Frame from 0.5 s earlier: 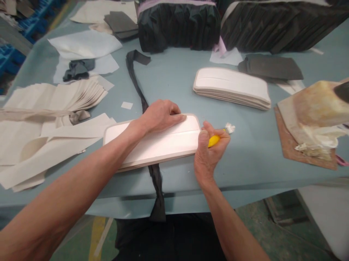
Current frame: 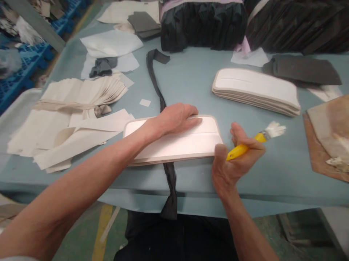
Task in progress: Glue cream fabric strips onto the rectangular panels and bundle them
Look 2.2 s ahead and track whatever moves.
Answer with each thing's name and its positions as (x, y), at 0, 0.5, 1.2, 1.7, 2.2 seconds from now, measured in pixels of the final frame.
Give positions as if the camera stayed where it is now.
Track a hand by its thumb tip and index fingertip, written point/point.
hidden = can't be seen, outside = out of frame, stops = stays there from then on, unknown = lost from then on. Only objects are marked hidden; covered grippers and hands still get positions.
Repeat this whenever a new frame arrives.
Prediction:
yellow-handled glue brush: (254, 142) (215, 144) (187, 138) stops
left hand: (199, 119)/(195, 121) (195, 121)/(194, 121) (174, 123)/(178, 130) (174, 126)/(183, 129) (174, 124)/(182, 127)
right hand: (214, 144)/(236, 144) (171, 164)/(188, 157) (163, 157)/(172, 157) (160, 159)/(172, 155) (159, 158)/(171, 155)

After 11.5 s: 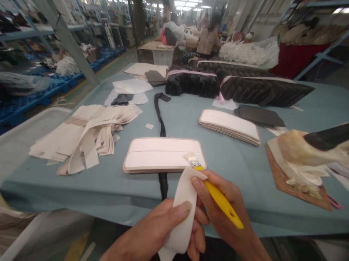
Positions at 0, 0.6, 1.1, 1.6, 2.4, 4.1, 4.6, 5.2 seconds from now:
yellow-handled glue brush: (212, 188) (201, 181) (195, 173) (187, 178) (164, 143) (176, 142) (211, 141) (192, 143)
cream fabric strip: (185, 199) (178, 191) (173, 186) (168, 178) (146, 175) (150, 167) stops
cream fabric strip: (179, 228) (170, 213) (154, 197) (153, 184) (140, 191) (141, 180) stops
left hand: (189, 202)/(203, 237) (182, 194)/(192, 209) (158, 182)/(173, 194) (157, 186)/(168, 186) (123, 184)/(135, 185) (132, 176)/(140, 172) unknown
right hand: (193, 177)/(193, 192) (178, 176)/(194, 189) (178, 166)/(188, 180) (168, 172)/(179, 175) (162, 133)/(157, 141) (169, 138)/(168, 149) (201, 136)/(201, 148) (180, 140)/(184, 150)

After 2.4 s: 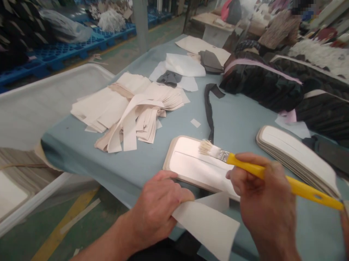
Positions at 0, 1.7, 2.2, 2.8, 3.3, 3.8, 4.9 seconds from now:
yellow-handled glue brush: (264, 174) (261, 169) (313, 188) (288, 183) (213, 149) (268, 159) (254, 233)
cream fabric strip: (213, 202) (200, 180) (202, 180) (203, 179) (196, 181) (189, 192) (216, 200)
cream fabric strip: (204, 225) (190, 194) (191, 195) (192, 196) (200, 200) (184, 177) outside
left hand: (177, 198)/(192, 206) (177, 182)/(188, 182) unknown
right hand: (266, 158)/(237, 160) (247, 158)/(235, 168) (296, 174)/(279, 184) (265, 169)/(256, 179) (198, 142)/(194, 156) (259, 144)/(243, 151) (226, 209)/(234, 218)

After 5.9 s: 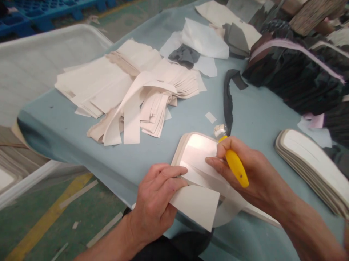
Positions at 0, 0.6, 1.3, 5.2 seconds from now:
yellow-handled glue brush: (231, 156) (224, 153) (239, 162) outside
white rectangular panel with tan border: (316, 165) (316, 165) (316, 165) (316, 154)
cream fabric strip: (221, 190) (220, 187) (239, 182) (260, 183)
cream fabric strip: (195, 204) (188, 200) (191, 178) hidden
left hand: (175, 190)/(188, 188) (172, 186)/(186, 183) (179, 172)/(189, 172) unknown
right hand: (211, 159)/(221, 162) (208, 156)/(218, 157) (219, 164)/(231, 166) (313, 175)/(336, 171)

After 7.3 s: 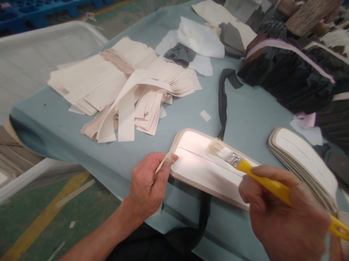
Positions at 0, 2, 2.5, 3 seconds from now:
yellow-handled glue brush: (273, 186) (347, 212) (308, 190) (262, 164)
right hand: (276, 174)/(243, 173) (329, 194)/(305, 200) unknown

